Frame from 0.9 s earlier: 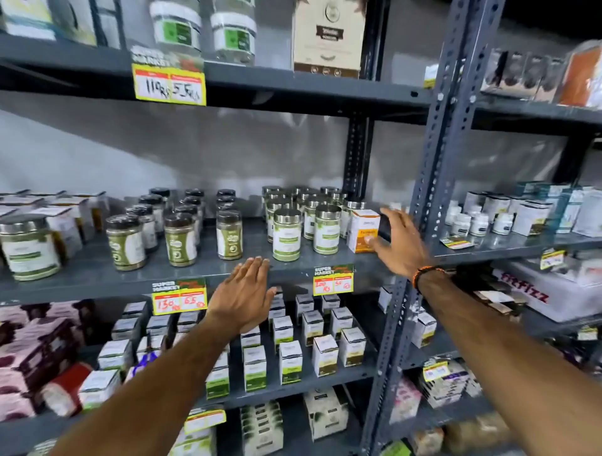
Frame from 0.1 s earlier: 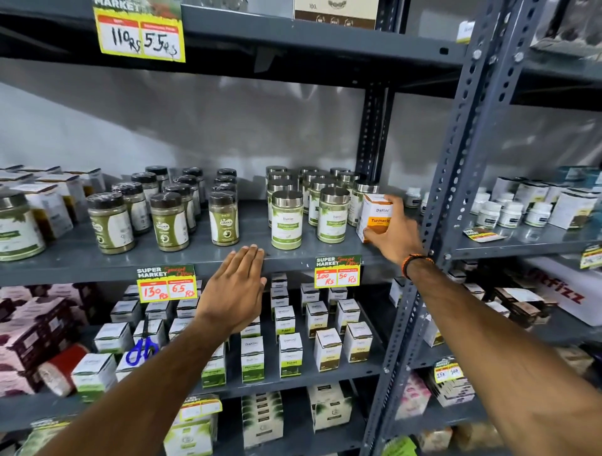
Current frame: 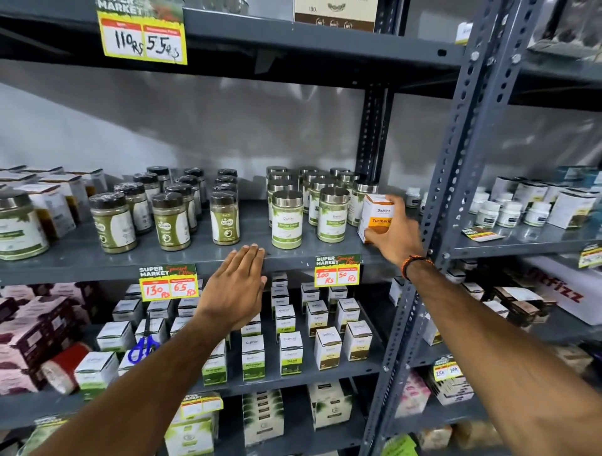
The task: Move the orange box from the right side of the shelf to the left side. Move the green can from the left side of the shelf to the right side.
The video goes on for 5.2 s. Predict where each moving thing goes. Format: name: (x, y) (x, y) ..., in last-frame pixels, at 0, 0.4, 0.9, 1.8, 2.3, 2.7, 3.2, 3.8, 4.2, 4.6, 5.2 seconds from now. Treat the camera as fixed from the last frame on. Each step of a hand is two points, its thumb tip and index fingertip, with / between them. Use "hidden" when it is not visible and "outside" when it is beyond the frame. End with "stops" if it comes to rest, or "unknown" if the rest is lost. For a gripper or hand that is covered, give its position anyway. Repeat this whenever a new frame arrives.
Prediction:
orange and white turmeric box: (376, 218) (372, 215) (175, 217) (79, 231) (51, 228) stops
green can with silver lid: (18, 226) (18, 226) (18, 226) (18, 226) (18, 226) (18, 226) (3, 212) (76, 200) (302, 211) (379, 221) (377, 223)
left hand: (262, 278)/(257, 251) (244, 276)/(237, 245) (17, 288)/(18, 247) outside outside outside outside outside (155, 274)/(153, 239) (254, 269)/(249, 246) (255, 270)/(250, 245)
right hand: (366, 233)/(387, 199) (360, 235)/(387, 191) (145, 243)/(171, 183) (24, 250)/(55, 202) outside/(10, 177) outside/(20, 191) outside/(14, 180) (34, 175)/(86, 152) (285, 192)/(305, 165) (370, 209)/(393, 191) (367, 222)/(401, 197)

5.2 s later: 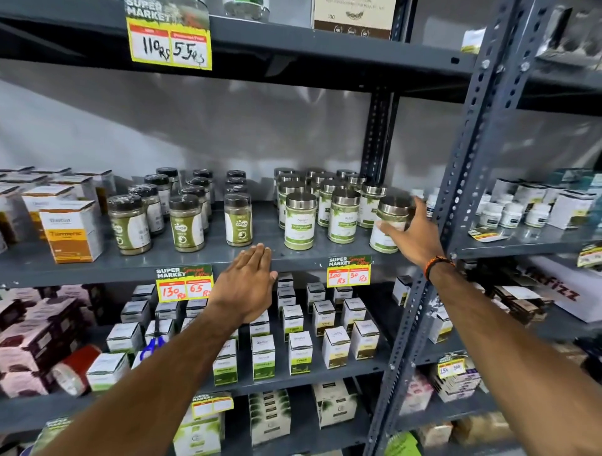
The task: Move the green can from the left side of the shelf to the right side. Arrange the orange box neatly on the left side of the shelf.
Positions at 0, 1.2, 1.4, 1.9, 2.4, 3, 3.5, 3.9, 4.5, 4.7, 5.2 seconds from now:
orange and white turmeric box: (71, 231) (71, 231) (71, 231) (71, 231) (71, 231) (71, 231) (70, 231) (53, 228) (39, 229) stops
left hand: (273, 271)/(266, 247) (274, 272)/(267, 247) (273, 272)/(267, 246) (274, 272)/(267, 247) (26, 298)/(31, 262) outside outside outside outside outside outside
right hand: (380, 224)/(412, 200) (370, 243)/(389, 231) (369, 242)/(389, 231) (377, 245)/(405, 237) (235, 227)/(260, 204) (29, 241)/(51, 200) (50, 243)/(60, 209) (42, 246)/(37, 204) (23, 252)/(31, 199) (23, 253)/(29, 199) (26, 254)/(23, 196)

